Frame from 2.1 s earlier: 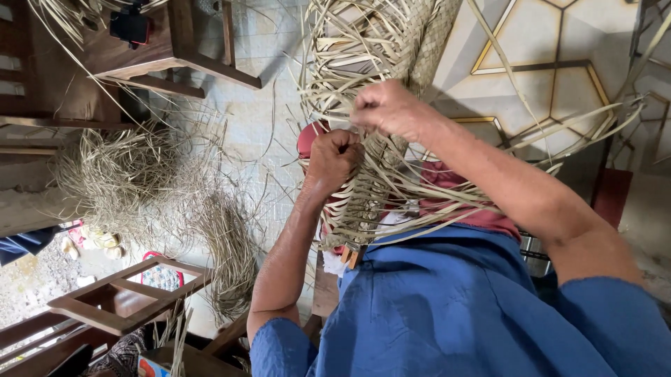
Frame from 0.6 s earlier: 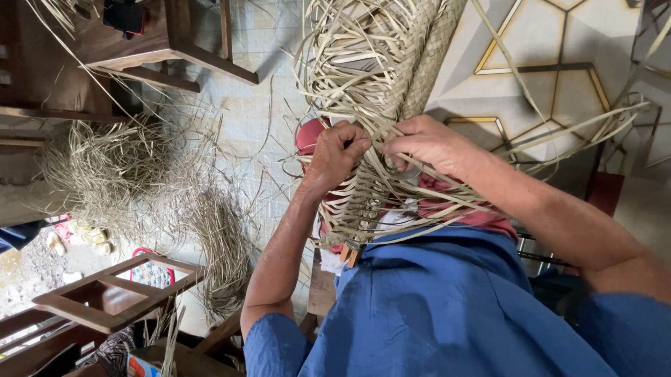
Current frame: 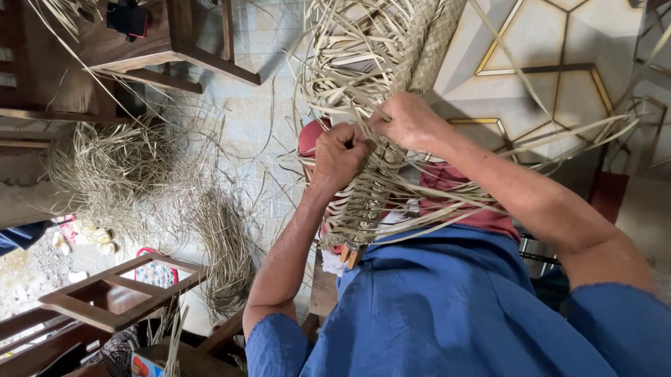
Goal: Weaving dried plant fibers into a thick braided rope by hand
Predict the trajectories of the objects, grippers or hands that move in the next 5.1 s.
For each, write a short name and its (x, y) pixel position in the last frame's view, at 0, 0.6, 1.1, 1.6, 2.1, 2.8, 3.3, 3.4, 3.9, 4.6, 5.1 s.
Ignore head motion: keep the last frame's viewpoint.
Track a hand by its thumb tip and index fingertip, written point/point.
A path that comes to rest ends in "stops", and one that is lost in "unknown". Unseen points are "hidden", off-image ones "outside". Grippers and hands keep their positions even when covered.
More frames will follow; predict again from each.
left hand: (369, 145)/(364, 149) (370, 141)/(364, 152) (372, 138)/(365, 149) (375, 146)/(359, 153) (381, 140)/(374, 150) (377, 137)/(371, 151) (374, 135)/(369, 148) (373, 134)/(367, 146) (381, 134)/(366, 147) (376, 133)/(374, 146) (386, 127)/(379, 135)
right hand: (370, 133)/(383, 138) (375, 148)/(385, 146) (383, 141)/(397, 160) (381, 115)/(378, 113) (369, 125)/(380, 122) (386, 157)/(385, 144) (397, 147)/(405, 142) (394, 142)/(398, 141) (386, 116)/(397, 120) (382, 130)/(397, 114) (476, 84)/(479, 97)

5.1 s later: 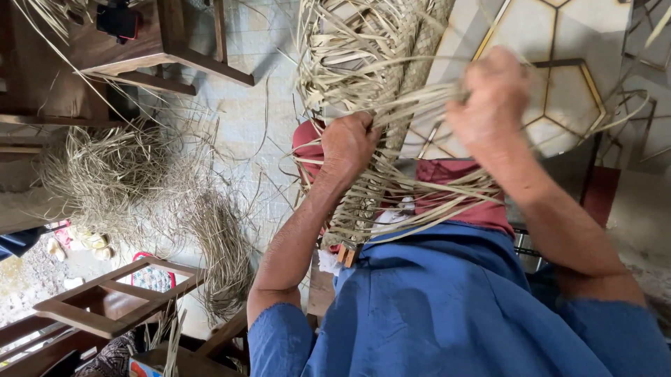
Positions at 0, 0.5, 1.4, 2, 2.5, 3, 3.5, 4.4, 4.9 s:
partly woven dried-fiber mat with loose strands: (384, 113) (388, 110) (387, 111) (376, 128) (375, 128) (374, 123) (384, 123) (379, 124) (380, 119)
left hand: (380, 126)/(372, 135) (380, 121)/(374, 137) (242, 57)/(252, 80) (297, 194)/(289, 179) (256, 179)/(259, 184) (294, 203)/(298, 208) (314, 229)/(312, 245) (275, 196)/(304, 165) (255, 166)/(261, 181)
right hand: (467, 82)/(470, 94) (615, 56)/(604, 60) (400, 176)/(407, 179) (401, 174)/(416, 177) (406, 163)/(411, 166) (364, 100)/(424, 54) (399, 105)/(426, 69) (394, 105)/(416, 73) (398, 104)/(413, 78)

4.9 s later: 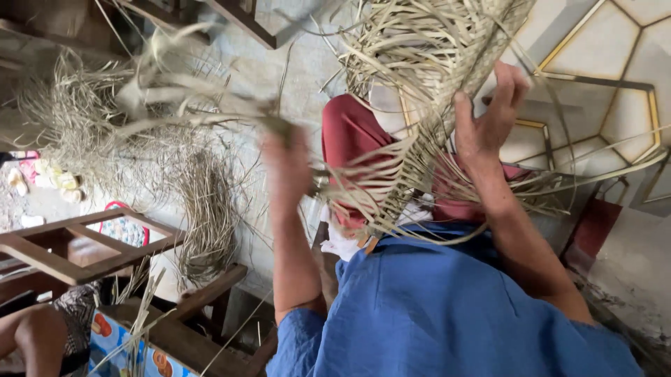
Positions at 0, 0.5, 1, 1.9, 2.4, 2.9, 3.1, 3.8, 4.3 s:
partly woven dried-fiber mat with loose strands: (435, 105) (436, 103) (441, 107) (443, 99) (424, 116) (416, 117) (436, 114) stops
left hand: (296, 127)/(299, 145) (393, 167)/(385, 154) (409, 198)/(399, 194) (445, 168)/(416, 116) (319, 168)/(318, 174) (121, 150)/(76, 166) (237, 133)/(210, 126) (339, 171)/(346, 170) (374, 145)/(379, 136)
right hand: (464, 92)/(492, 66) (412, 195)/(431, 153) (556, 87)/(541, 96) (489, 87)/(463, 89) (658, 26)/(642, 43) (643, 80)/(644, 98) (519, 103)/(515, 97) (467, 130)/(465, 125) (483, 55)/(516, 32)

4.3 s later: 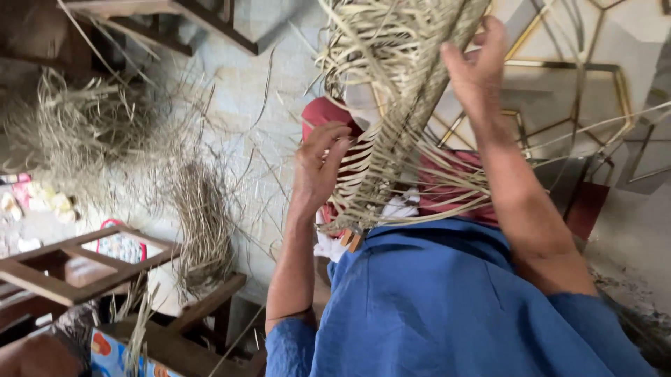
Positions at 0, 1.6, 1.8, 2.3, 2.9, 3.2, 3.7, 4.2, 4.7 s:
partly woven dried-fiber mat with loose strands: (407, 103) (368, 91) (395, 100) (410, 98) (410, 97) (406, 95) (408, 98) (403, 99) (403, 101)
left hand: (345, 140)/(350, 131) (374, 69)/(326, 65) (366, 139)/(347, 152) (393, 140)/(372, 144) (397, 132)/(386, 125) (391, 136)/(385, 117) (380, 132)/(368, 134) (367, 139)/(364, 126) (167, 149)/(106, 191)
right hand: (449, 45)/(479, 20) (418, 35)/(429, 33) (427, 75)/(461, 44) (435, 91)/(472, 70) (417, 111)/(414, 102) (394, 121)/(387, 114) (384, 151)/(385, 145) (379, 148)/(378, 146) (403, 137)/(404, 105)

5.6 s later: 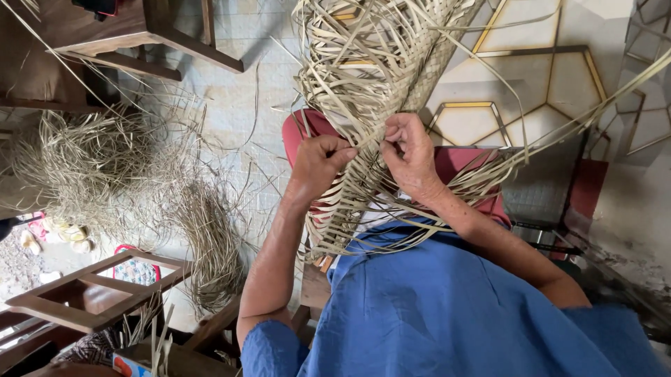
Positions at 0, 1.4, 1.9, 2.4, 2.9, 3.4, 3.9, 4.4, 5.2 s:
right hand: (384, 143)/(389, 124) (382, 164)/(376, 166) (374, 167)/(377, 165) (374, 120)/(355, 113) (363, 142)/(362, 140) (376, 168)/(383, 168) (386, 158)/(384, 157) (376, 165)/(373, 158) (378, 125)/(375, 113)

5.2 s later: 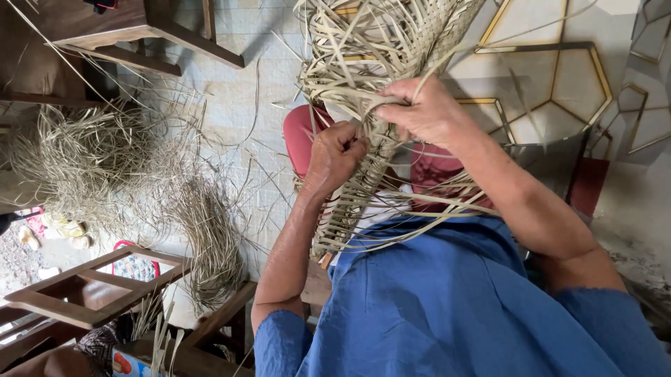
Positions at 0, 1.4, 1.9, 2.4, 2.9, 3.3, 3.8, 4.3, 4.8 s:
left hand: (365, 143)/(355, 153) (369, 138)/(362, 148) (378, 133)/(368, 146) (371, 137)/(355, 147) (374, 133)/(360, 144) (376, 127)/(368, 144) (379, 125)/(365, 143) (357, 100)/(361, 105) (349, 106)/(323, 104)
right hand: (381, 118)/(377, 106) (386, 127)/(377, 122) (384, 125)/(379, 122) (366, 118)/(379, 115) (390, 154)/(388, 147) (605, 73)/(584, 19) (540, 161)/(539, 151) (401, 179)/(403, 180) (395, 150)/(394, 148)

